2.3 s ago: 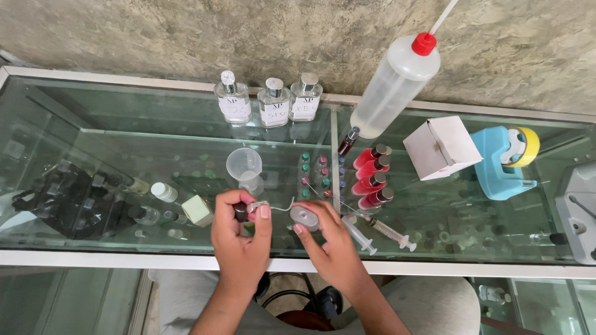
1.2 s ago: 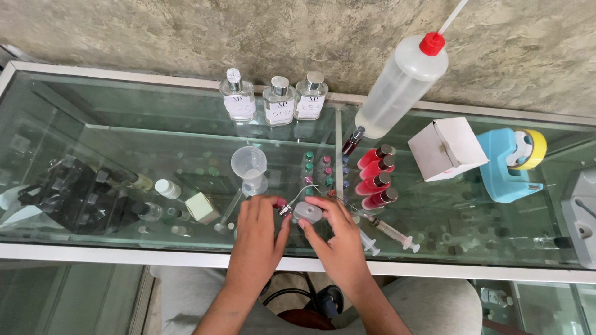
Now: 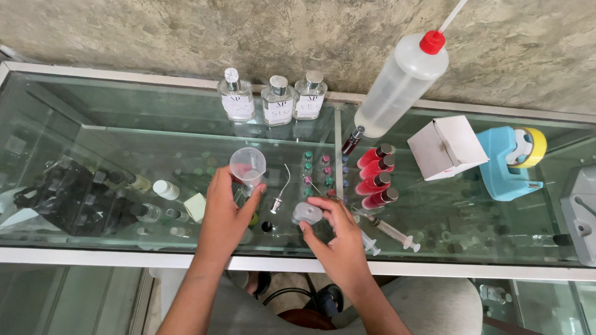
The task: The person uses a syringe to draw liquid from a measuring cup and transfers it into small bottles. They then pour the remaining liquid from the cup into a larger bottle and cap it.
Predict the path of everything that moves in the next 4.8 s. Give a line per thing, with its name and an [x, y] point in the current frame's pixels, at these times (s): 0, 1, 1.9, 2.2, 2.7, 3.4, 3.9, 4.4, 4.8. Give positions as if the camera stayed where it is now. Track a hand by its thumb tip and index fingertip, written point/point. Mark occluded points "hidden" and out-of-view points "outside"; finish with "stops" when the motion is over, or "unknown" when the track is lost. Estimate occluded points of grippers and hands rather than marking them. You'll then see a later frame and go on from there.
small frosted bottle: [307, 214] [292, 155] [304, 156] stops
clear plastic measuring cup: [248, 170] [260, 142] [274, 142] stops
left hand: [260, 187]/[251, 173] [259, 166]/[255, 149] [264, 159]/[261, 129] [263, 158]/[260, 130] [261, 154]/[264, 129] stops
right hand: [305, 225]/[308, 201] [288, 161]/[295, 144] [299, 163]/[309, 146] stops

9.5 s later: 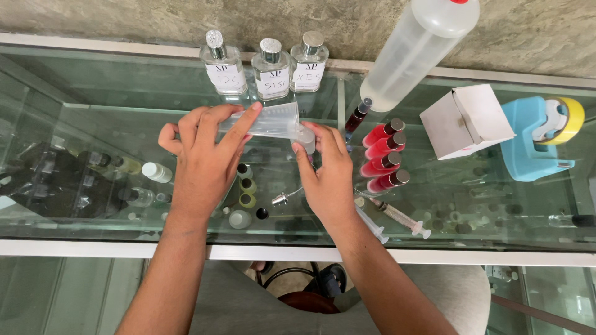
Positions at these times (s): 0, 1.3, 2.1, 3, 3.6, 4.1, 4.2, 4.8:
small frosted bottle: [304, 140] [304, 140] [305, 141] [305, 140] [302, 141] [295, 143] [294, 144] [287, 151]
clear plastic measuring cup: [271, 121] [272, 122] [273, 123] [275, 122] [273, 123] [264, 125] [261, 123] [238, 124]
left hand: [246, 132]/[259, 107] [244, 131]/[259, 107] [242, 131]/[259, 108] [242, 131]/[261, 108] [246, 133]/[258, 108] [251, 144]/[246, 114] [252, 146]/[245, 114] [250, 148]/[234, 123]
right hand: [298, 144]/[307, 123] [298, 145]/[307, 124] [299, 146]/[308, 125] [298, 146]/[307, 125] [296, 147]/[305, 126] [289, 150]/[299, 131] [289, 151]/[297, 131] [283, 160]/[288, 139]

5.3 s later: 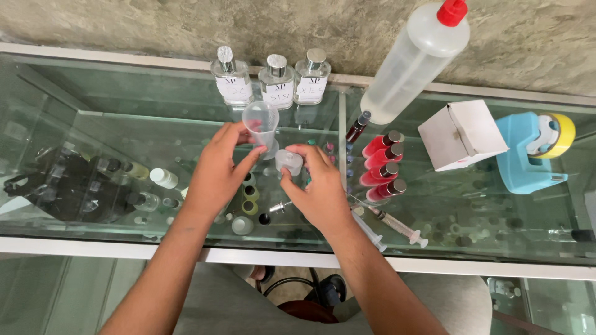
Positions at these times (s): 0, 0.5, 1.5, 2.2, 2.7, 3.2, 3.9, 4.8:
clear plastic measuring cup: [263, 126] [310, 115] [351, 89] [355, 83] stops
silver spray pump with dip tube: [277, 207] [277, 207] [277, 207] [277, 207] [277, 207] [277, 207] [274, 216] [227, 215]
small black cap: [264, 219] [264, 219] [264, 219] [264, 219] [264, 219] [264, 219] [264, 214] [229, 168]
clear plastic syringe with needle: [370, 234] [370, 234] [370, 234] [370, 234] [370, 234] [370, 234] [370, 234] [359, 219]
left hand: [265, 152]/[258, 129] [303, 133]/[300, 118] [342, 110]/[334, 102] [347, 145]/[344, 140] unknown
right hand: [286, 172]/[289, 152] [284, 173]/[289, 153] [289, 176]/[301, 172] [294, 173]/[295, 171] [283, 172]/[288, 152] [276, 178]/[288, 147] [284, 225]/[283, 211] [339, 241]/[339, 222]

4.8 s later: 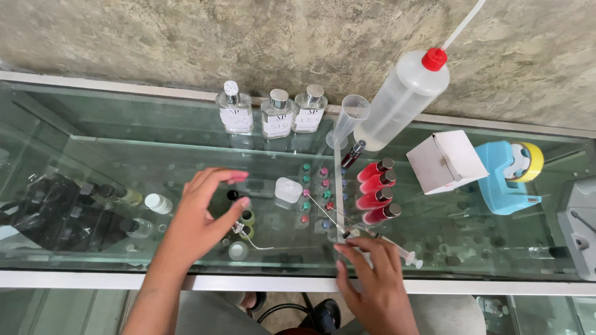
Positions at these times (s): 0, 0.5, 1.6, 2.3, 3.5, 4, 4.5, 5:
small frosted bottle: [289, 190] [288, 190] [285, 201] [287, 204] [291, 204] stops
clear plastic syringe with needle: [356, 242] [360, 246] [343, 109] [315, 137] [310, 137] [315, 138] [321, 138] [325, 145]
left hand: [247, 202]/[247, 178] [285, 201]/[285, 186] [282, 209]/[277, 198] [283, 212]/[280, 200] [287, 210]/[282, 201] stops
right hand: [339, 264]/[338, 246] [358, 274]/[355, 252] [363, 100]/[341, 82] [322, 112]/[309, 112] [318, 110]/[298, 102] [326, 106]/[302, 97] [340, 106]/[308, 107] [353, 106]/[311, 125]

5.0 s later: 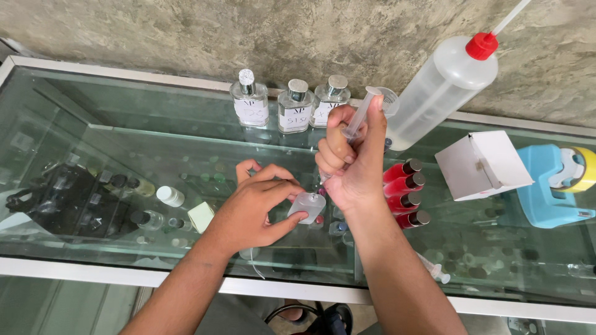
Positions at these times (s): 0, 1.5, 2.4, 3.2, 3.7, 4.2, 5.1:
small frosted bottle: [307, 207] [306, 209] [307, 208] [306, 207] [305, 205] [309, 200] [317, 195]
clear plastic syringe with needle: [346, 142] [360, 151] [358, 147] [346, 153] [343, 145] [335, 136] [359, 123]
left hand: [304, 214]/[298, 203] [305, 216]/[303, 199] [305, 214]/[303, 200] [305, 214]/[300, 201] [305, 212]/[296, 202] [305, 207]/[299, 197] [315, 203]/[311, 183]
right hand: [382, 99]/[332, 120] [428, 103]/[371, 170] [384, 124]/[368, 152] [357, 129]/[353, 135] [374, 132]/[348, 131] [347, 117]/[335, 115] [372, 108]/[358, 106]

